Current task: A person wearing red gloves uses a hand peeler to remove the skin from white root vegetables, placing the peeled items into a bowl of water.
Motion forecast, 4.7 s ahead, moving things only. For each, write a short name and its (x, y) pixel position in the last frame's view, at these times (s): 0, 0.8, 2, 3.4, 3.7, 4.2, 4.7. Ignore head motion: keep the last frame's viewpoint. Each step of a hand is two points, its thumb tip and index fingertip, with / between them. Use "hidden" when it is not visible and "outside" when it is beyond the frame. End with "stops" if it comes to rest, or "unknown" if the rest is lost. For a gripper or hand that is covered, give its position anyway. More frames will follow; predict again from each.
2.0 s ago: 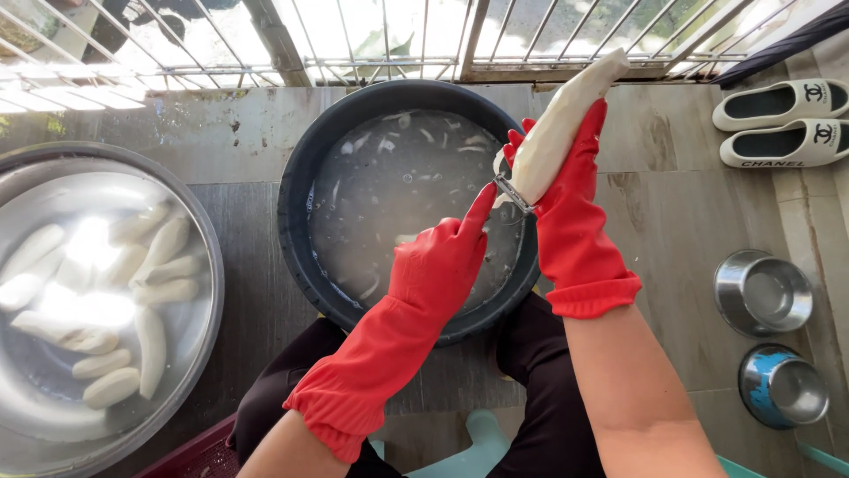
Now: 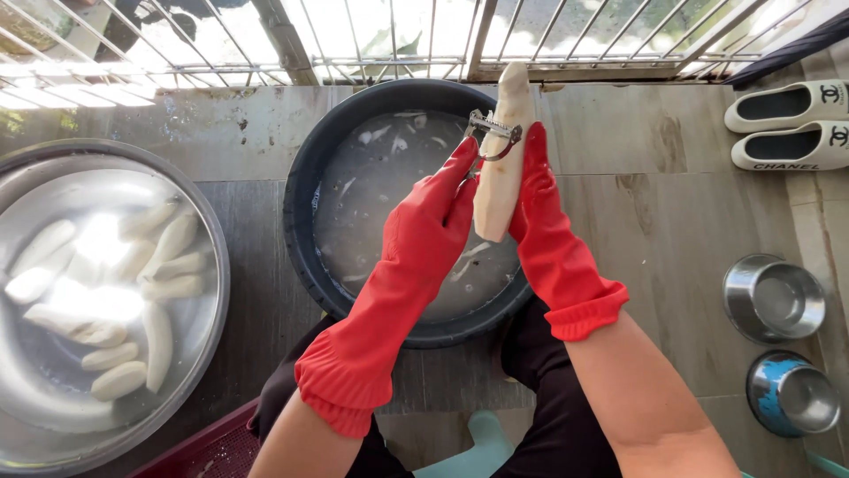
long white root vegetable: (503, 155) (504, 149) (543, 153) (493, 159) (510, 157) (490, 153) (498, 151)
metal hand peeler: (487, 141) (491, 160) (410, 268) (460, 174) (479, 196) (478, 127) (485, 166)
left hand: (470, 188)/(471, 145) (470, 210)/(475, 173) (397, 287)/(388, 275) (439, 220)/(442, 183) (450, 237)/(454, 200) (455, 194)/(453, 149) (460, 225)/(460, 178)
right hand: (518, 161)/(498, 148) (518, 169)/(500, 145) (571, 132)/(533, 139) (512, 150)/(493, 160) (534, 144)/(502, 149) (511, 147)/(480, 151) (514, 130)/(491, 139)

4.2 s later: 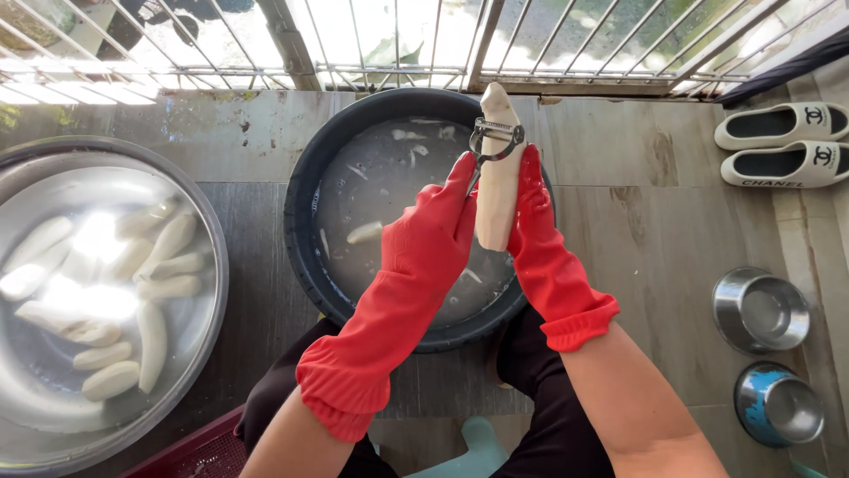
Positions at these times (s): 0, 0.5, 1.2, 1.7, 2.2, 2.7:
long white root vegetable: (499, 167) (507, 167) (501, 169) (496, 167) (552, 153) (475, 194)
metal hand peeler: (491, 143) (495, 180) (487, 189) (483, 188) (464, 214) (464, 167)
left hand: (467, 206)/(466, 164) (469, 236)/(471, 192) (461, 257)/(462, 208) (459, 252)/(459, 211) (440, 256)/(446, 220) (444, 219)/(442, 179)
right hand: (520, 163)/(488, 166) (524, 148)/(500, 154) (525, 149)/(499, 162) (522, 154)/(507, 165) (566, 153)/(532, 151) (464, 206)/(464, 182)

